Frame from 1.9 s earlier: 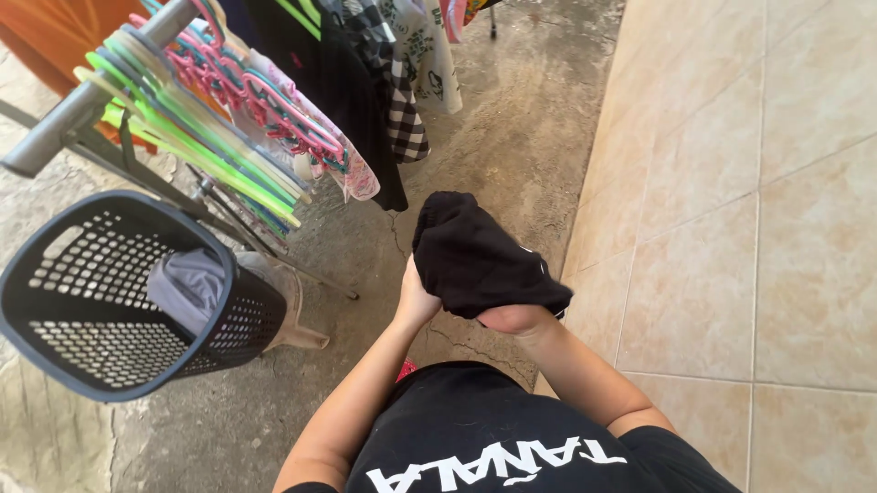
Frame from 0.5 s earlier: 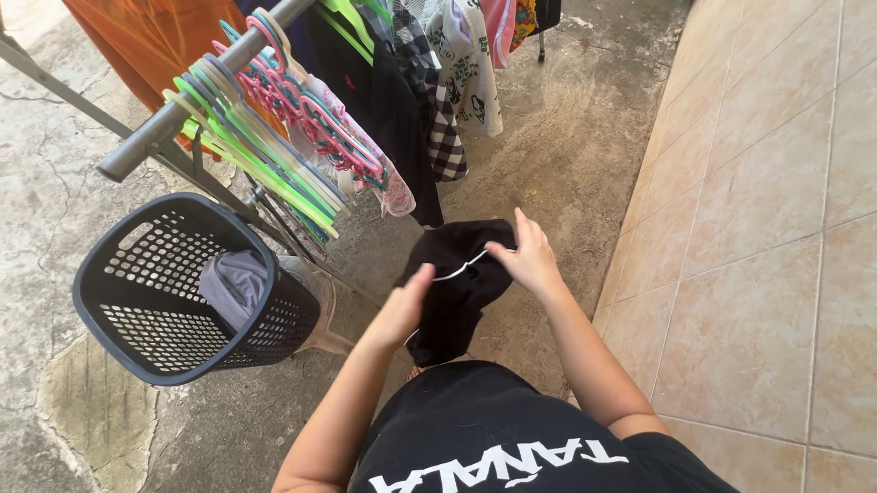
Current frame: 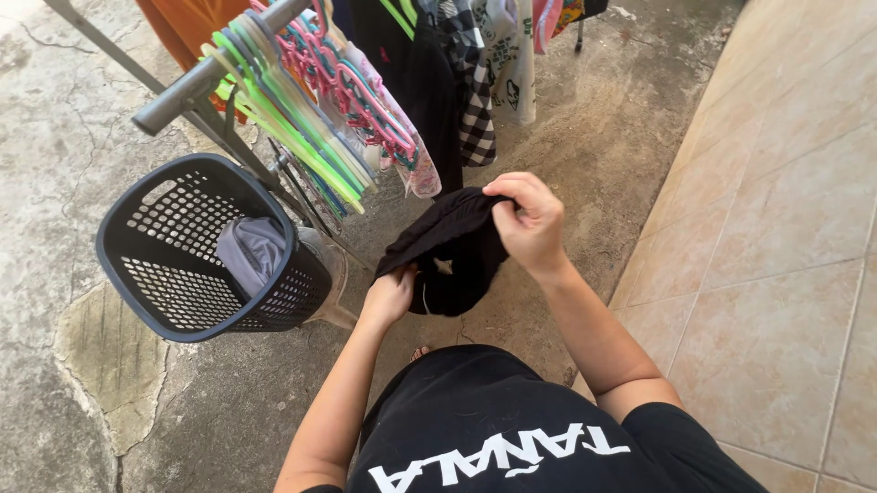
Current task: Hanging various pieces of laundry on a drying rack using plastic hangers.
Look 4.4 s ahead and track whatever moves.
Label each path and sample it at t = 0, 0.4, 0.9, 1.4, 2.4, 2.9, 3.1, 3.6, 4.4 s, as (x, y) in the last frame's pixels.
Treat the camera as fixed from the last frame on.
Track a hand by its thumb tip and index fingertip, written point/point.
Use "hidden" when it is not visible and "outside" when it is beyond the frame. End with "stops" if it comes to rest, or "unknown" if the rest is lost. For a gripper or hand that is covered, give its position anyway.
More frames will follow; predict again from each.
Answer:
black shorts with white piping: (452, 251) (449, 249) (428, 300) (462, 271) (436, 285) (442, 201) (448, 195) (445, 183) (473, 191)
light blue plastic hanger: hidden hidden hidden (339, 128) (364, 169) (452, 105) (432, 166) (437, 139) (460, 136)
left hand: (422, 266)/(422, 261) (352, 287)/(354, 265) (420, 263)/(417, 229) (426, 260)/(428, 231) (424, 262)/(434, 244) (400, 208)/(400, 155) (405, 201)/(412, 143) (327, 220)/(342, 171) (397, 199)/(387, 189)
right hand: (500, 195)/(489, 194) (534, 185)/(522, 192) (432, 218)/(423, 221) (338, 135)/(330, 139) (415, 177)/(399, 179) (490, 166)/(479, 165) (465, 167)/(462, 172) (502, 111)/(489, 105) (537, 100)/(514, 97)

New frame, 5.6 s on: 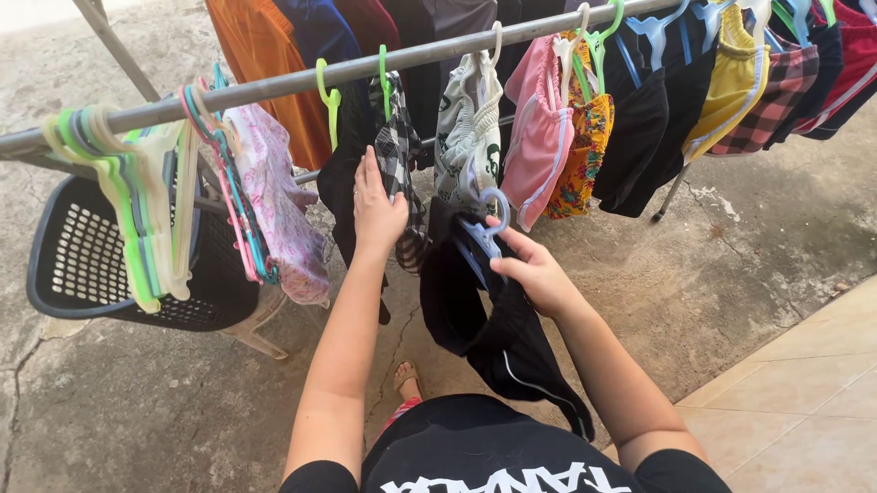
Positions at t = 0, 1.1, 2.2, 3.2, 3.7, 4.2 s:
black shorts with white piping: (496, 322) (470, 202) (440, 195) (433, 285) (433, 285) hidden
light blue plastic hanger: (480, 236) (466, 116) (441, 115) (431, 187) hidden hidden
black-and-white checkered garment on green hanger: (397, 157) (392, 192) (362, 173) (326, 349) stops
black garment on lime hanger: (345, 185) (361, 198) (315, 255) (315, 255) (315, 255) hidden
left hand: (401, 193)/(369, 147) (392, 234)/(350, 193) (390, 242)/(365, 186) (267, 461)/(278, 456) (152, 486)/(161, 479) (143, 403)/(148, 393)
right hand: (495, 265)/(486, 223) (393, 228)/(394, 165) (458, 216)/(437, 168) (330, 452)/(309, 475) (218, 450)/(197, 462) (195, 379)/(180, 381)

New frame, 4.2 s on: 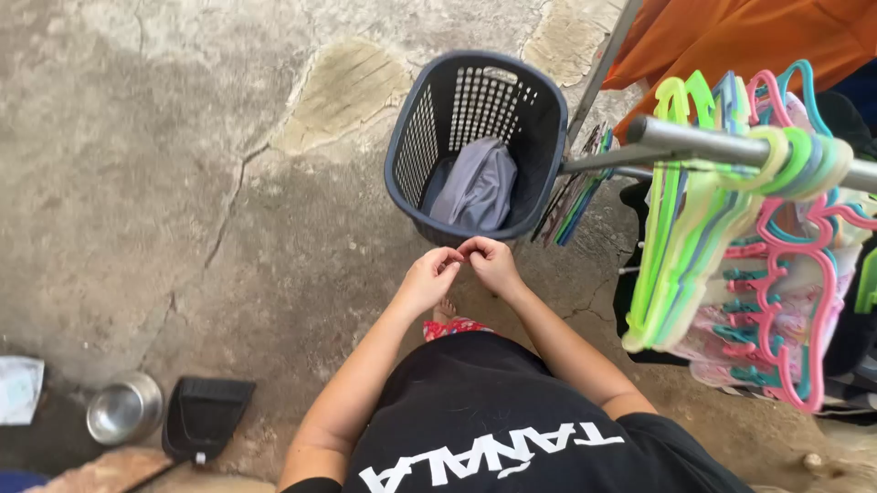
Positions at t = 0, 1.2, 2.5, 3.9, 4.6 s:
gray mesh laundry bag: (476, 185) (474, 182) (478, 160) (493, 157) (476, 162)
left hand: (457, 265)/(459, 257) (464, 170)/(459, 151) (478, 155)/(484, 152) (489, 161)/(503, 107) (472, 169)/(474, 150)
right hand: (474, 257)/(461, 253) (487, 187)/(485, 180) (490, 159)/(492, 147) (515, 146)/(503, 141) (504, 155)/(497, 152)

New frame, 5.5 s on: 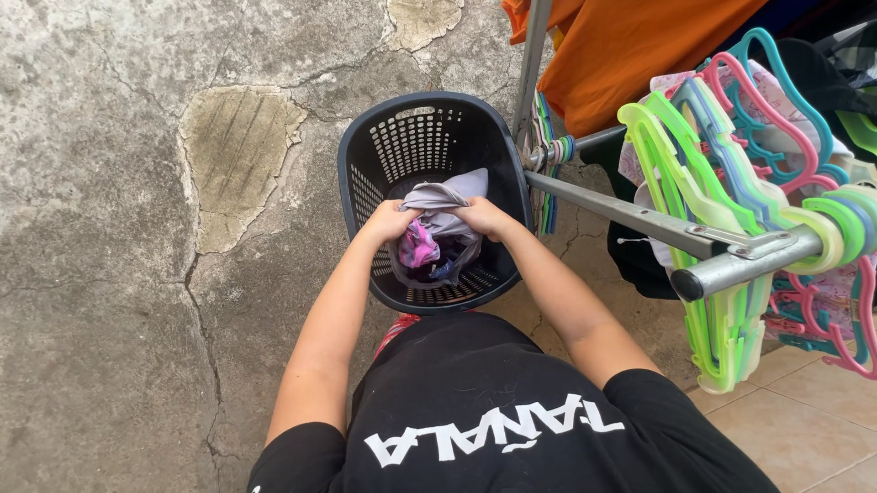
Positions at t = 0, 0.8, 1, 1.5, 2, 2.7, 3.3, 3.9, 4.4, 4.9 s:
gray mesh laundry bag: (443, 212) (436, 213) (430, 207) (435, 206) (421, 212) (406, 199) (475, 300) stops
blue and lilac plaid underwear: hidden hidden (444, 248) (431, 265) (431, 265) (446, 222) (447, 219) (468, 225) (576, 350) (733, 456)
small pink and purple garment: (418, 245) (422, 292) (414, 287) (414, 287) (414, 287) (414, 287) (414, 287) (414, 287) hidden hidden
left hand: (426, 207)/(420, 214) (438, 243)/(430, 228) (428, 216)/(430, 215) (438, 236)/(425, 213) (422, 231)/(398, 220) (442, 243)/(435, 236) (442, 228)/(444, 225) (373, 198)/(405, 199) (532, 311)/(556, 283) (564, 384)/(562, 377)
right hand: (448, 206)/(445, 212) (452, 228)/(440, 215) (460, 233)/(449, 208) (459, 205)/(450, 207) (457, 218)/(460, 209) (458, 253)/(464, 227) (467, 207)/(467, 205) (547, 215)/(543, 199) (541, 312)/(547, 281) (688, 346)/(657, 326)

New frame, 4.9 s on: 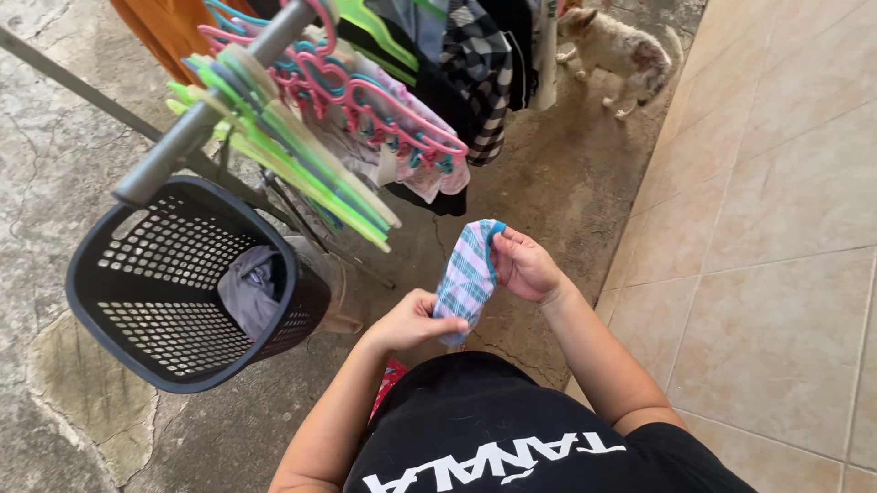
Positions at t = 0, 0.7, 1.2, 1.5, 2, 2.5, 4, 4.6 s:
black garment on lime hanger: (418, 96) (418, 96) (418, 96) (418, 96) (418, 96) (321, 145) (441, 236) hidden
blue and lilac plaid underwear: (467, 278) (533, 261) (502, 287) (418, 340) (417, 381) (413, 365) (395, 283) (412, 225)
pink floral garment on cream hanger: (404, 144) (404, 144) (404, 144) (404, 144) (336, 227) (343, 232) (374, 139) (374, 139)
teal clip hanger: (336, 96) (336, 96) (336, 96) (336, 96) (336, 96) (336, 96) (304, 147) (306, 155)
left hand: (461, 326)/(464, 322) (424, 241)/(436, 241) (430, 309)/(430, 297) (441, 320)/(423, 282) (445, 308)/(441, 313) (455, 314)/(450, 312) (421, 245)/(417, 242) (413, 217)/(408, 211)
right hand: (501, 231)/(476, 233) (615, 279)/(592, 276) (475, 291)/(464, 290) (421, 311)/(410, 296) (337, 212)/(308, 182) (341, 188)/(309, 175) (401, 201)/(382, 153) (430, 194)/(418, 176)

